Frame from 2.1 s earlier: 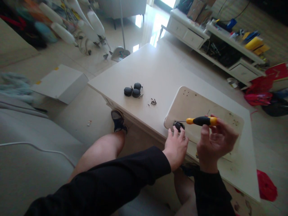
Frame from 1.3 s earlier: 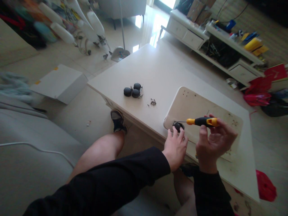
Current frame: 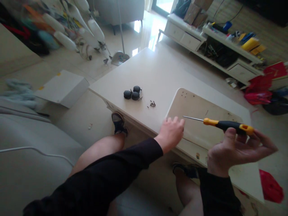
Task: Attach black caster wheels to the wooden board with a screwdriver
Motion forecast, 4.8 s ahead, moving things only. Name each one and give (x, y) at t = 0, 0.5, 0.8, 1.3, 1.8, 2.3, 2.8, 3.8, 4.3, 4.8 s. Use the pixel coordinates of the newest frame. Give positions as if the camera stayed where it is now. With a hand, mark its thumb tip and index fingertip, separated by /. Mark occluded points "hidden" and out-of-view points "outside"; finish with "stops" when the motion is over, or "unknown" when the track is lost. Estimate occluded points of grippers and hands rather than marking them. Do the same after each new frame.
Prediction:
yellow and black screwdriver: (220, 124) (226, 127) (190, 120) (168, 116) (169, 115) (207, 121) (210, 123) (210, 123) (212, 124) (213, 123)
small dark screw: (148, 107) (148, 107) (148, 107) (148, 107) (150, 108) (168, 109) (169, 109) (171, 109) (173, 111) (174, 111)
left hand: (179, 128)/(180, 125) (147, 108)/(147, 105) (145, 102)/(146, 99) (148, 97)/(150, 95) (151, 97)/(152, 95) (166, 113)/(170, 110) (175, 113)/(173, 112) (181, 114)/(177, 110) (183, 116)/(178, 113) (183, 118)/(180, 112)
right hand: (226, 130)/(251, 132) (233, 132)/(259, 133) (192, 126)/(200, 121) (170, 120)/(175, 117) (171, 119)/(177, 116) (227, 126)/(230, 127) (232, 128)/(234, 129) (240, 129)/(232, 131) (246, 129)/(234, 131) (234, 129)/(239, 127)

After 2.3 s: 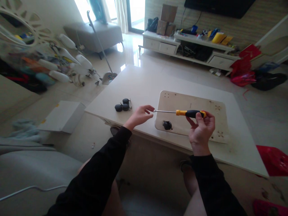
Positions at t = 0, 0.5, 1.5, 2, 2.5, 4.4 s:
yellow and black screwdriver: (184, 113) (186, 114) (188, 113) (190, 114) (191, 113) (176, 119)
small dark screw: (155, 111) (156, 111) (158, 110) (160, 112) (161, 112) (164, 124)
left hand: (152, 115)/(155, 111) (158, 113)/(157, 112) (162, 113)/(159, 110) (163, 114)/(161, 112) (164, 116)/(162, 111) unknown
right hand: (197, 113)/(203, 113) (201, 114)/(206, 114) (208, 112)/(207, 116) (211, 112)/(209, 116) (205, 113)/(211, 111) (176, 122)/(185, 110)

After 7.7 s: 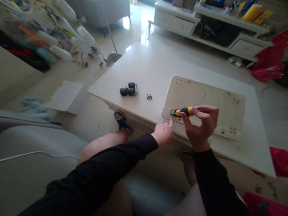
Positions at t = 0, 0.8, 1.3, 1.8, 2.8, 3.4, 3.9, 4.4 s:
yellow and black screwdriver: (181, 112) (184, 111) (183, 111) (182, 111) (183, 110) (186, 110) (220, 107) hidden
left hand: (173, 135)/(171, 118) (172, 134)/(171, 118) (173, 135)/(171, 118) (172, 135)/(171, 118) (172, 135)/(172, 118) (172, 135)/(171, 118) (171, 135)/(170, 118) (169, 128)/(169, 121)
right hand: (182, 113)/(189, 110) (183, 112)/(191, 107) (183, 111)/(189, 108) (183, 112)/(189, 107) (184, 113)/(192, 104) (188, 114)/(204, 106) (213, 105)/(226, 96) unknown

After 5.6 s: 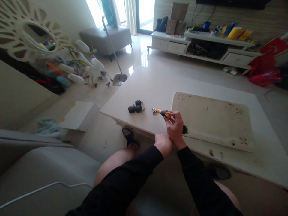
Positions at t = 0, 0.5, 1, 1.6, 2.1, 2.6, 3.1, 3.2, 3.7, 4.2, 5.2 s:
yellow and black screwdriver: (162, 113) (164, 111) (206, 116) (216, 123) (223, 127) (246, 132) (233, 128) (231, 128) (229, 126) (227, 126) (232, 126)
small dark screw: (153, 109) (152, 105) (174, 110) (181, 117) (186, 119) (195, 121) (193, 120) (192, 120) (190, 119) (189, 119) (198, 118)
right hand: (164, 117)/(167, 115) (169, 116)/(174, 113) (227, 118)/(231, 119) (240, 125)/(243, 126) (252, 133)/(254, 134) (287, 139)/(285, 139) (266, 133)/(268, 133) (264, 132)/(266, 132) (261, 131)/(262, 131) (261, 128)/(254, 132) (254, 128)/(264, 133)

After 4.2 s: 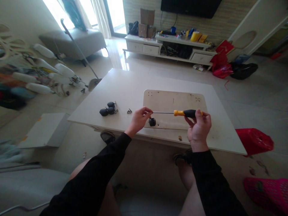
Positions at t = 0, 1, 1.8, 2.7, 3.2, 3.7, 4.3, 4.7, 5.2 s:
yellow and black screwdriver: (181, 113) (183, 111) (178, 116) (166, 119) (164, 119) (159, 118) (159, 118) (155, 118) (155, 119)
small dark screw: (153, 112) (159, 109) (159, 120) (152, 123) hidden hidden hidden hidden hidden
left hand: (153, 113)/(152, 114) (155, 124)/(153, 117) (146, 125)/(150, 116) (146, 119)/(148, 113) (147, 119)/(150, 113) (147, 119)/(150, 114) (149, 117)/(152, 116) (152, 122)/(156, 120) (158, 121)/(156, 122)
right hand: (198, 109)/(199, 114) (194, 110)/(203, 112) (183, 113)/(192, 111) (167, 120)/(175, 114) (164, 121)/(171, 114) (160, 121)/(161, 113) (158, 120)/(162, 113) (161, 120)/(159, 113) (161, 120)/(159, 114)

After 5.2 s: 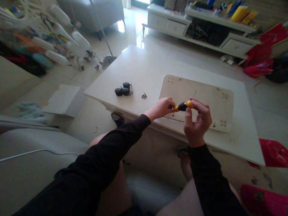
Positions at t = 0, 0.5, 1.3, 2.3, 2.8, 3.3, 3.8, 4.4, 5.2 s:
left hand: (176, 111)/(174, 112) (174, 110)/(173, 112) (165, 110)/(171, 109) (164, 108)/(169, 107) (174, 112)/(172, 113) (172, 111)/(174, 111) (167, 108)/(174, 106) (172, 111)/(176, 110) (167, 108)/(175, 105)

